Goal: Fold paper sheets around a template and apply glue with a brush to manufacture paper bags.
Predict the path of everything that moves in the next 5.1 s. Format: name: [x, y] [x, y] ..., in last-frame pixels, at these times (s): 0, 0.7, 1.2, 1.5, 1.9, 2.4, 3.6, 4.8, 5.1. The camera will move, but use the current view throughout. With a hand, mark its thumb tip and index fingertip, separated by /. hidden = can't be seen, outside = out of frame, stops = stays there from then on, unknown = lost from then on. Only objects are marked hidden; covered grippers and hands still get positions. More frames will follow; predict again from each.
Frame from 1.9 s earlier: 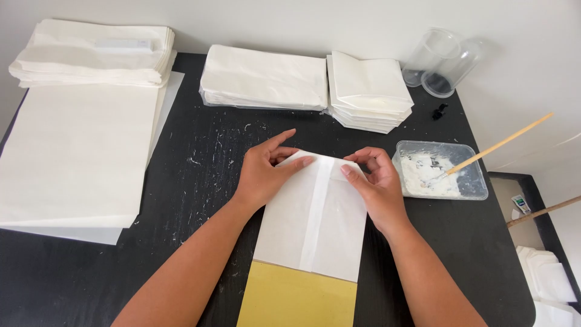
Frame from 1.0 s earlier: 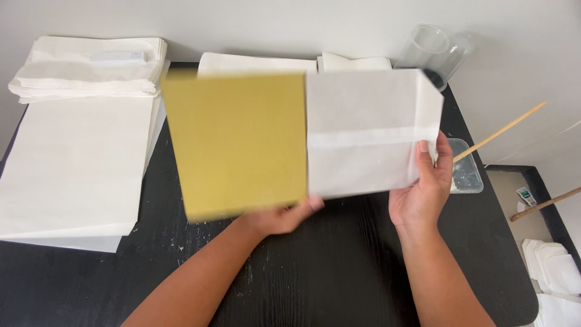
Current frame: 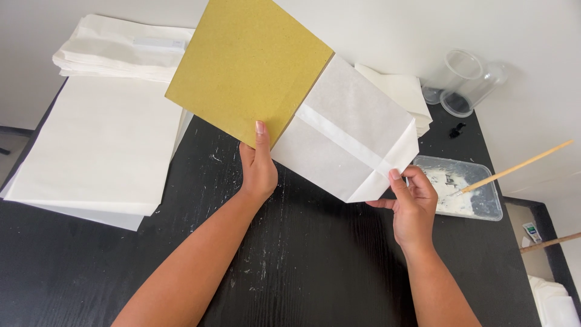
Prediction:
yellow and brown cardboard template: [292, 102] [234, 86] [232, 89] [236, 88] [235, 88] [236, 88] [301, 212] [280, 228] [280, 228]
white glued paper bag: [350, 132] [407, 143] [432, 102] [414, 88] [387, 91] stops
left hand: [265, 130]/[273, 128] [205, 109]/[219, 124] [220, 118]/[229, 151] [228, 128]/[247, 127] [228, 126]/[247, 125] [229, 126]/[248, 125] [133, 206]/[137, 178] [146, 178]/[148, 169] [145, 191]/[150, 179]
right hand: [397, 171]/[391, 178] [461, 173]/[464, 175] [470, 159]/[462, 154] [436, 125]/[443, 109] [400, 110]/[407, 105] [371, 132]/[375, 125] [332, 173]/[326, 161] [187, 118]/[180, 93] [169, 87]/[149, 59]

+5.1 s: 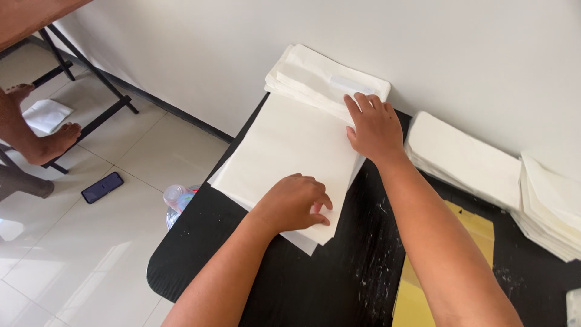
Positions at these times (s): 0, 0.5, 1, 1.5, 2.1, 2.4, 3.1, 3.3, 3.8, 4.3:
yellow and brown cardboard template: [427, 286] [427, 286] [427, 286] [427, 286] [427, 286] [427, 286] [427, 286] [427, 286] [427, 286] [432, 312]
white paper sheet: [290, 154] [288, 145] [287, 145] [341, 194] [528, 251] outside [461, 252] [467, 262] [475, 265] [490, 266]
left hand: [324, 223]/[330, 213] [322, 173]/[320, 185] [316, 173]/[325, 182] [366, 258]/[372, 265] [446, 230]/[502, 239] [515, 179]/[530, 180] [401, 178]/[399, 179] [401, 178]/[398, 183] [419, 190]/[410, 187] [424, 190]/[432, 187]
right hand: [351, 128]/[347, 101] [351, 118]/[343, 103] [334, 184]/[342, 143] [392, 193]/[383, 179] outside outside [539, 276]/[565, 256] [479, 283]/[479, 253] [482, 282]/[480, 252] [491, 279]/[493, 248]

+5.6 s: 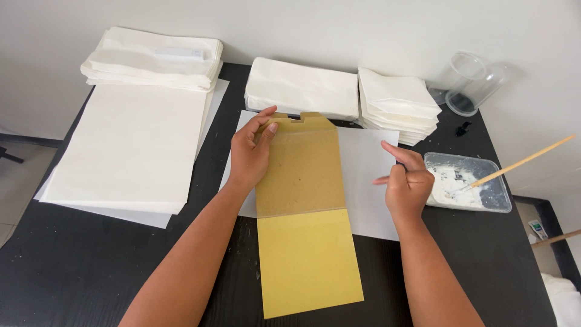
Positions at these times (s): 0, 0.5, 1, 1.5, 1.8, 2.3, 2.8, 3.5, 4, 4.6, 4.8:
yellow and brown cardboard template: [303, 213] [307, 220] [308, 228] [308, 233] [307, 232] [306, 233] [308, 233] [310, 233] [310, 233] [310, 233] [311, 239]
left hand: [275, 123]/[279, 120] [285, 136]/[286, 132] [290, 144]/[291, 139] [292, 151]/[293, 152] [291, 151]/[291, 151] [283, 158]/[289, 155] [283, 156]/[287, 155] [285, 157]/[287, 155] [288, 157]/[288, 156] [322, 186]/[322, 165] [320, 187]/[317, 159]
right hand: [396, 174]/[371, 173] [349, 179]/[349, 155] [354, 176]/[367, 152] [356, 177]/[368, 152] [355, 174]/[367, 151] [357, 171]/[367, 151] [356, 171]/[367, 151] [357, 168]/[367, 149] [357, 169]/[367, 149] [357, 169]/[368, 150] [359, 167]/[375, 149]

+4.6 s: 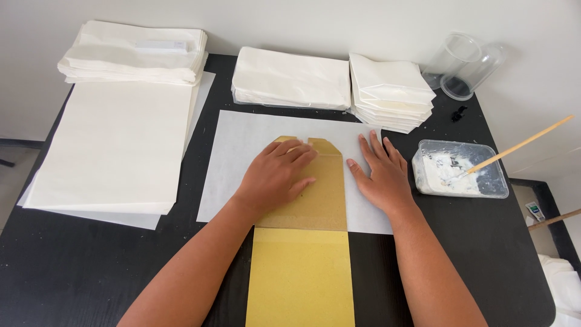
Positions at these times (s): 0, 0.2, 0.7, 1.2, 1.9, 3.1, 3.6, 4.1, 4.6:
white paper sheet: [298, 170] [298, 170] [298, 170] [298, 170] [285, 168] [297, 168] [310, 173] [313, 173] [313, 181]
left hand: [313, 179]/[313, 157] [311, 181]/[307, 152] [310, 181]/[307, 153] [311, 180]/[308, 152] [310, 181]/[308, 153] [307, 183]/[304, 151] [316, 187]/[314, 155] [356, 226]/[364, 200] [361, 166]/[356, 134]
right hand: [349, 160]/[360, 139] [351, 158]/[367, 139] [379, 158]/[398, 138] [380, 159]/[391, 133] [312, 155]/[306, 128] [331, 259]/[342, 222] [348, 263]/[348, 231] [347, 269]/[351, 236] [348, 268]/[352, 237]

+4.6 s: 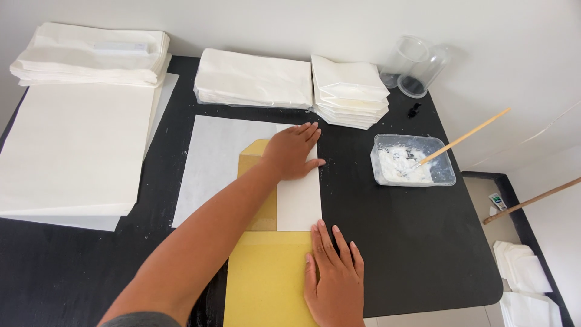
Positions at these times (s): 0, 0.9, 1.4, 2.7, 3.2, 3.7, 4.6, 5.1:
white paper sheet: [280, 177] [280, 183] [278, 169] [279, 192] [279, 166] [279, 166] [279, 166] [271, 163]
left hand: [324, 161]/[319, 130] [327, 160]/[318, 127] [312, 233]/[323, 206] [324, 164]/[320, 136] [288, 227]/[295, 193] [283, 222]/[290, 187] [211, 168]/[206, 140] [206, 150]/[171, 105]
right hand: [309, 257]/[313, 227] [310, 257]/[313, 227] [311, 256]/[313, 231] [310, 256]/[313, 227] [308, 254]/[315, 225] [284, 162]/[281, 140] [277, 154]/[278, 133] [276, 153]/[278, 133]

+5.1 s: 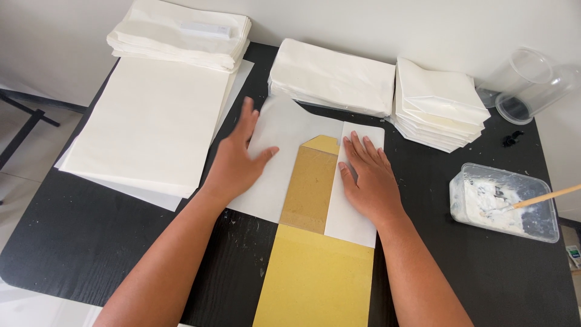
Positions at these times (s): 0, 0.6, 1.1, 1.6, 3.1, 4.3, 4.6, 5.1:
left hand: [273, 150]/[246, 97] [265, 152]/[260, 155] [278, 135]/[279, 152] [333, 155]/[324, 169] [346, 197]/[343, 156] [347, 195]/[350, 163] [338, 195]/[340, 163] [336, 192]/[324, 170]
right hand: [341, 164]/[345, 141] [342, 165]/[345, 142] [342, 165]/[345, 142] [345, 165]/[347, 140] [355, 170]/[354, 137] [352, 171]/[346, 141] [314, 168]/[313, 143] [296, 132]/[305, 121]

